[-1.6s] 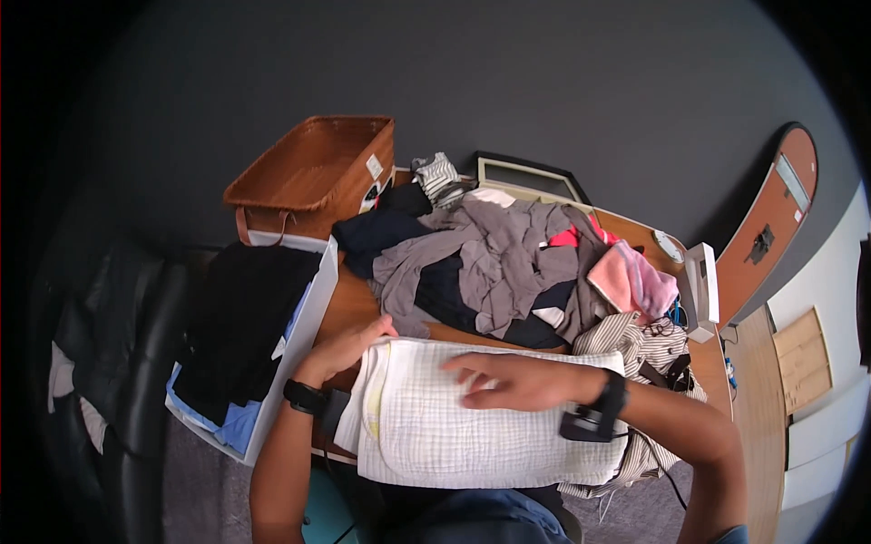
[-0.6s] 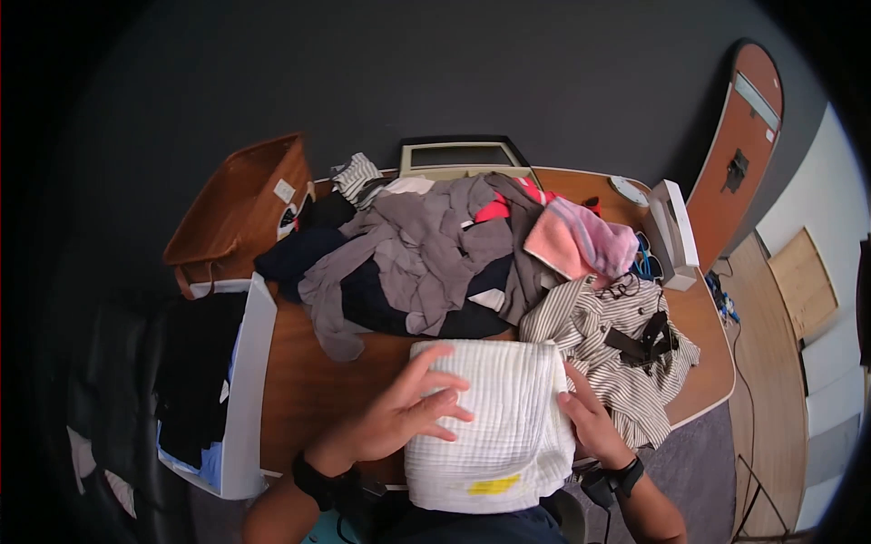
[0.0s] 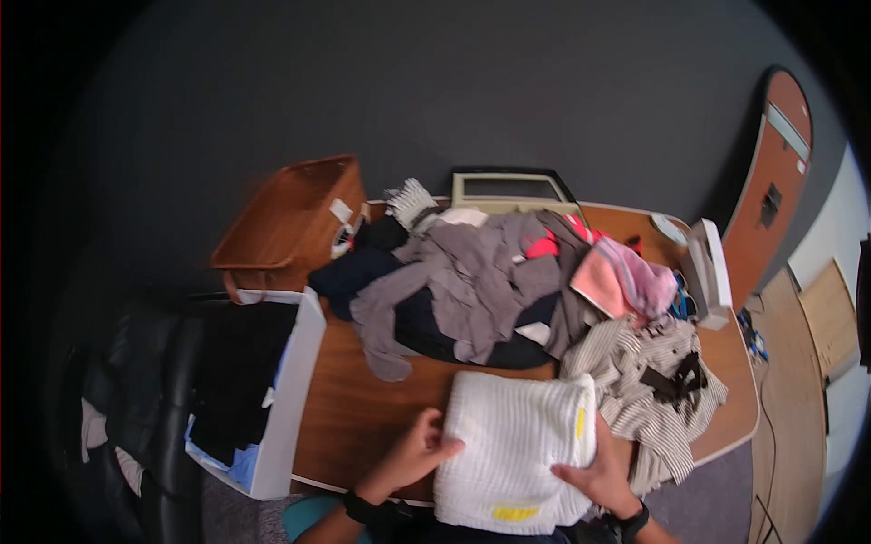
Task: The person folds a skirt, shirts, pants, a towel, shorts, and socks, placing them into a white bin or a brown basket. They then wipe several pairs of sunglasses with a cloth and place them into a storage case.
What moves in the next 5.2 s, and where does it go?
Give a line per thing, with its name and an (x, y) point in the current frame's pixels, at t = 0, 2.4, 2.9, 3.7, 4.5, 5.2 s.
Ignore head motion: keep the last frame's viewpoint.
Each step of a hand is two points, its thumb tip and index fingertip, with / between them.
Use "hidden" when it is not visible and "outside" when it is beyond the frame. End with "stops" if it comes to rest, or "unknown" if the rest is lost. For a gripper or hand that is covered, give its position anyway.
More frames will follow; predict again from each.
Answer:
white towel with yellow marks: (517, 452) (299, 224) stops
gray tights: (476, 288) (476, 288) (476, 288) (448, 324) (451, 353) (479, 353)

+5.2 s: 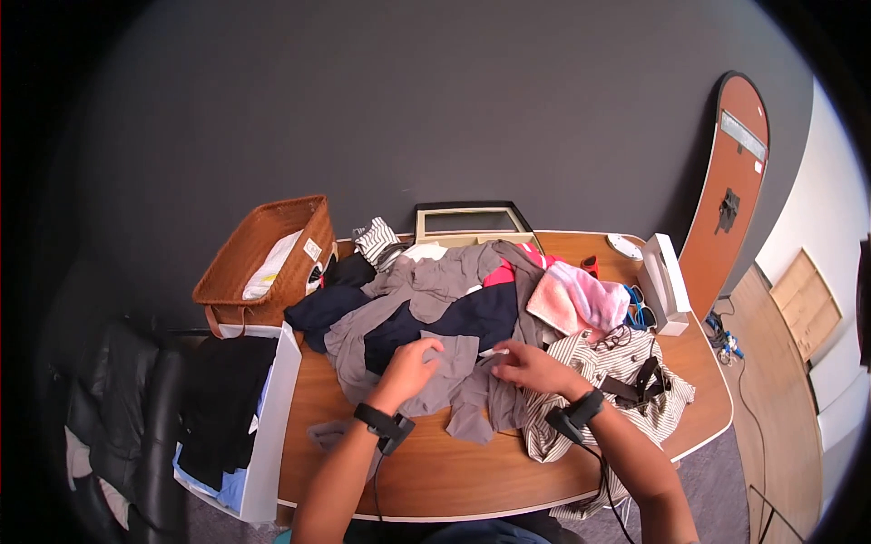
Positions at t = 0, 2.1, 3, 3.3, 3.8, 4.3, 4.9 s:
gray tights: (446, 378) hidden (517, 459) (504, 462) (500, 467) (511, 476) (511, 470)

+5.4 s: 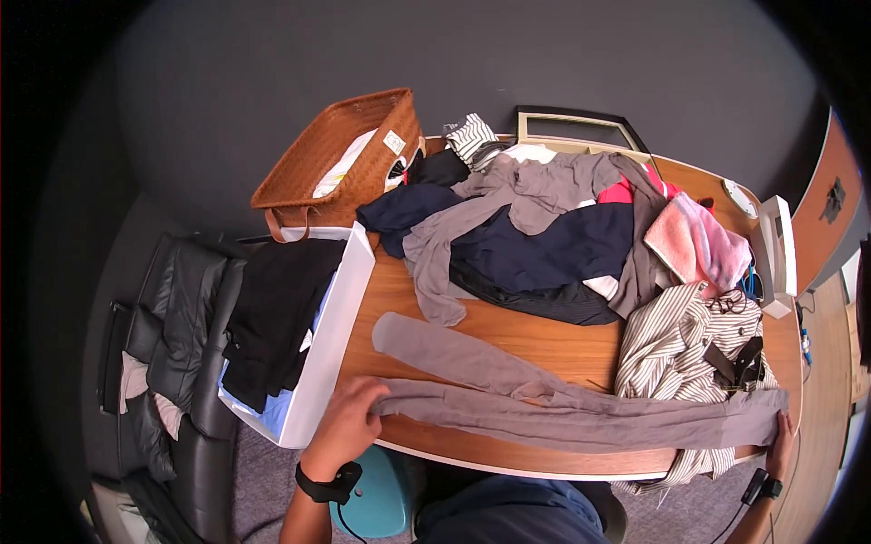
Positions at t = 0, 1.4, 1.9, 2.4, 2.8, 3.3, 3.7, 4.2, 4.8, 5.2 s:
gray tights: (578, 419) (598, 401) (591, 403) (605, 401) (605, 405) (615, 403) (546, 401) (493, 392) (505, 390) (472, 391)
left hand: (370, 413)/(383, 391) (396, 340)/(390, 320) (398, 347)/(390, 338) (407, 365)/(402, 344) (395, 348)/(393, 354) (410, 354)/(418, 344) (413, 367)/(422, 379) (425, 375)/(413, 382) (385, 361)/(379, 332) (356, 351)/(346, 311)
right hand: (783, 415)/(779, 409) (788, 420)/(783, 415) (792, 417)/(785, 409) (824, 406)/(818, 398) (825, 410)/(820, 408) (839, 381)/(839, 347) (538, 384)/(522, 369) (555, 380)/(547, 345) (626, 434)/(641, 406) (599, 435)/(607, 400)

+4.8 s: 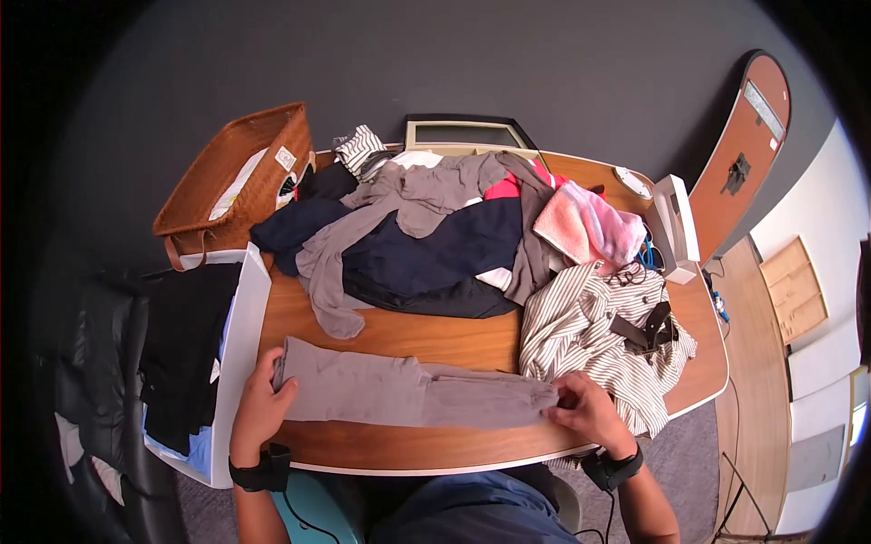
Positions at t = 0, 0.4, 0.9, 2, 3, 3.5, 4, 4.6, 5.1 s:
gray tights: (415, 392) (383, 396) (429, 403) (474, 397) (247, 245) hidden hidden hidden hidden
gray tights: (431, 193) (431, 193) (431, 193) (431, 193) (431, 193) (431, 193) (431, 193) (444, 184) (423, 239)
left hand: (294, 381)/(283, 352) (263, 373)/(248, 334) (465, 424)/(463, 375) (467, 416)/(461, 381) (236, 248)/(213, 191) unknown
right hand: (547, 414)/(556, 385) (520, 419)/(520, 385) (506, 429)/(499, 424) (487, 419)/(495, 405) (404, 405)/(387, 373) unknown

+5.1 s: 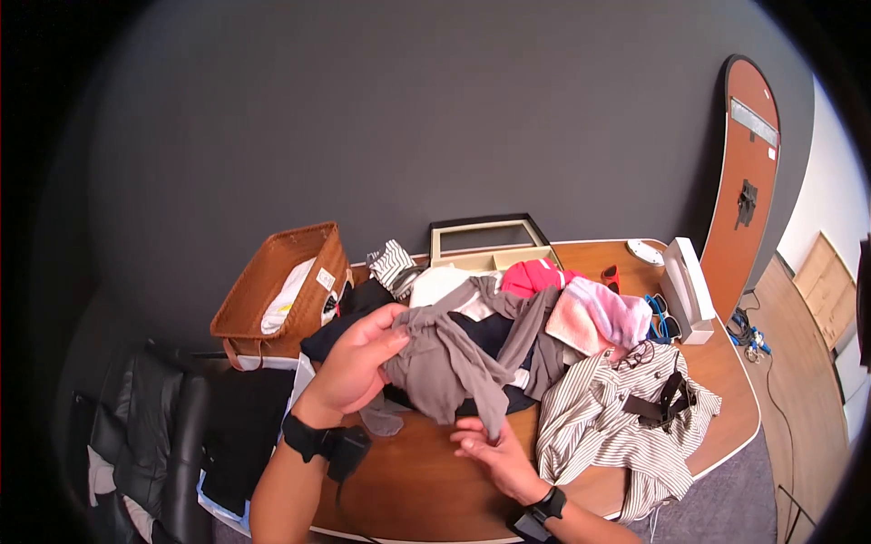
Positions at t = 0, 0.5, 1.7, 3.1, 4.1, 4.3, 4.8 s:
gray tights: (435, 364) (430, 439) (518, 271) (543, 321) (579, 390) (567, 412) (568, 447)
left hand: (402, 334)/(422, 313) (408, 404)/(424, 388) (446, 380)/(451, 354) (453, 368)/(464, 314) (517, 374)/(535, 341) (488, 369)/(491, 372) (554, 430)/(577, 361)
right hand: (465, 441)/(474, 407) (484, 438)/(481, 425) (590, 92)/(558, 90) (602, 125)/(585, 154) (722, 204)/(666, 307) (694, 336)/(675, 341) (593, 435)/(593, 416)

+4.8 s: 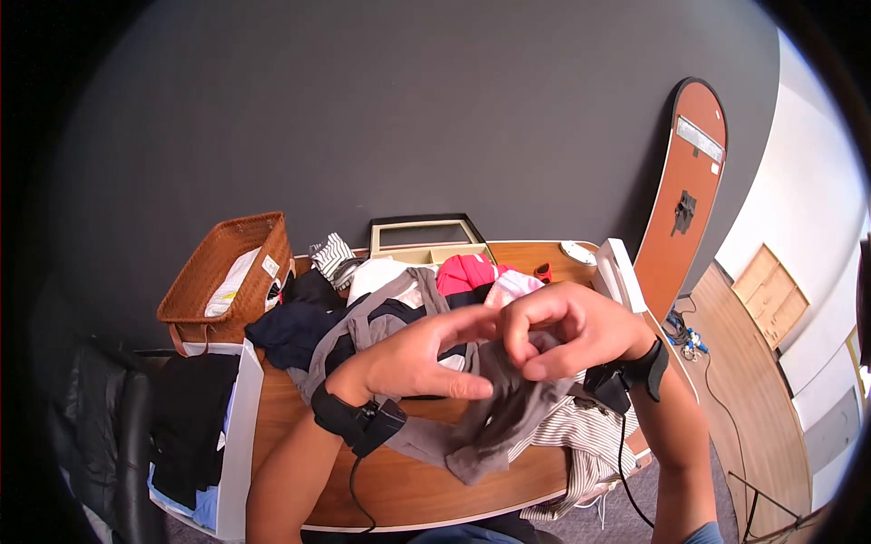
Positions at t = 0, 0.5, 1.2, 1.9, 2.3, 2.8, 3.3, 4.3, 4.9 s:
gray tights: (506, 408) (452, 387) (465, 414) (456, 440) (455, 405) (448, 405) (490, 206) (482, 471) (463, 455)
left hand: (492, 380)/(509, 323) (418, 343)/(413, 331) (464, 346)/(469, 328) (484, 367)/(483, 333) (455, 356)/(453, 301) (468, 340)/(455, 286) (475, 400)/(485, 362) (293, 485)/(294, 467) (284, 480)/(282, 451)
right hand: (529, 383)/(527, 367) (534, 354)/(517, 313) (477, 366)/(473, 375) (469, 385)/(485, 368) (495, 379)/(482, 361) (453, 377)/(453, 329) outside (658, 412)/(650, 412) (677, 404)/(663, 407)

